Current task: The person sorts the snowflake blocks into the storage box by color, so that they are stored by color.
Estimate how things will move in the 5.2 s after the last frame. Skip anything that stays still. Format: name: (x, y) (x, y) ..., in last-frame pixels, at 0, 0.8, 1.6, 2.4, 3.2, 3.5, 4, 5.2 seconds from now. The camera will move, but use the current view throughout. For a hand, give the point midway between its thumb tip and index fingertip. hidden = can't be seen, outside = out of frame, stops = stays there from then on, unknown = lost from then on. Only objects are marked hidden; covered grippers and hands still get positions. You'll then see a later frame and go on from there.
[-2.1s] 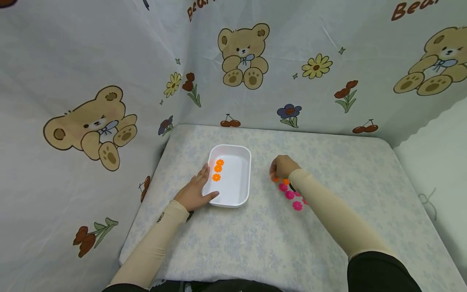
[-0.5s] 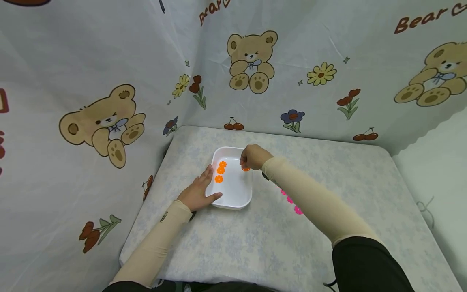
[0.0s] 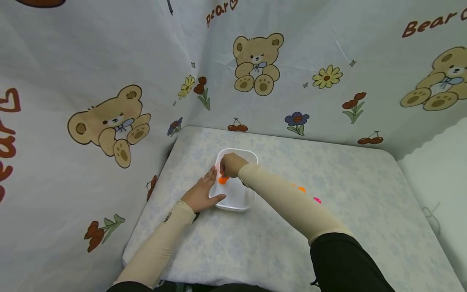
orange snowflake block: (224, 178) (219, 187) stops
right hand: (226, 177) (221, 185) (221, 188) (240, 174) (274, 173) (289, 180) (297, 189) (294, 183)

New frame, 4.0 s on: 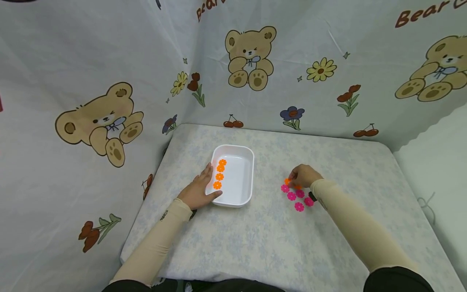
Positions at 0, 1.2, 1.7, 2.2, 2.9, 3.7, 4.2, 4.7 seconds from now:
orange snowflake block: (287, 182) (286, 180) (274, 177) (268, 173) (261, 168) (245, 168) (224, 177) (215, 187)
right hand: (293, 184) (290, 178) (277, 176) (271, 172) (264, 167) (246, 167) (224, 177) (217, 185)

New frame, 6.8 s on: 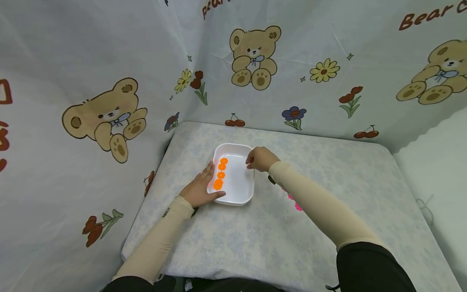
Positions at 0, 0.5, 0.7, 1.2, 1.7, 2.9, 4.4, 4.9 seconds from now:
orange snowflake block: (298, 184) (298, 184) (298, 184) (298, 184) (299, 184) (282, 174) (260, 169) (241, 162)
right hand: (250, 167) (264, 167) (272, 169) (291, 179) (301, 186) (283, 176) (260, 168) (241, 163)

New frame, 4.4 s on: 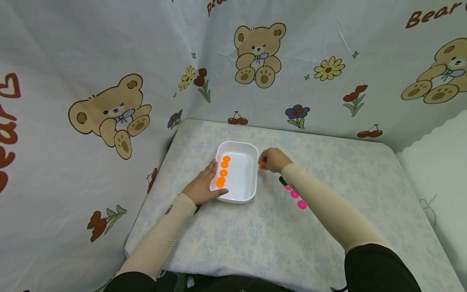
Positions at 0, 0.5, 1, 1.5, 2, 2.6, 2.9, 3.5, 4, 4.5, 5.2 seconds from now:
orange snowflake block: (263, 167) (245, 160) (221, 176) (219, 187) stops
pink snowflake block: (288, 187) (288, 187) (288, 187) (288, 187) (288, 187) (288, 187) (288, 187) (289, 187) (289, 186) (282, 184) (270, 181)
right hand: (263, 166) (244, 161) (221, 174) (221, 184) (221, 184) (281, 177) (286, 185) (291, 187) (290, 186) (281, 183) (271, 179)

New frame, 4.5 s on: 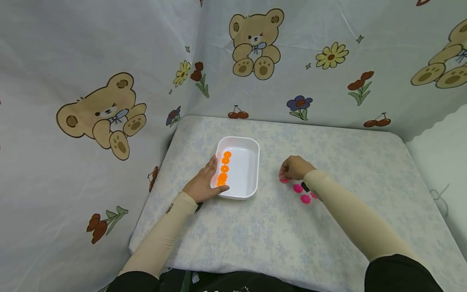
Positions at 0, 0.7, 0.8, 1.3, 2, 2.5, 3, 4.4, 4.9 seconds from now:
pink snowflake block: (284, 179) (272, 176) (271, 176) (270, 170) (256, 159) (231, 158) (232, 153) stops
right hand: (284, 179) (273, 175) (273, 174) (271, 169) (256, 159) (231, 157) (234, 150) (272, 160) (312, 185)

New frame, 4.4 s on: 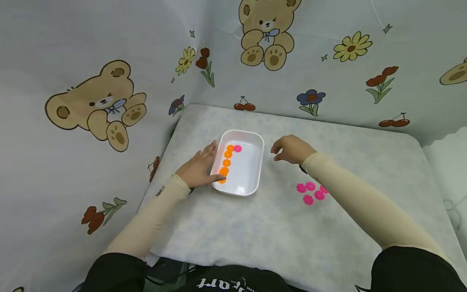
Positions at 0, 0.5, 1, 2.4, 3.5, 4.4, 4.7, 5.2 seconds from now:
pink snowflake block: (324, 190) (324, 190) (328, 193) (287, 156) (259, 148) (240, 153) (237, 156) (236, 156)
right hand: (277, 159) (319, 188) (327, 191) (290, 157) (259, 148) (240, 153) stops

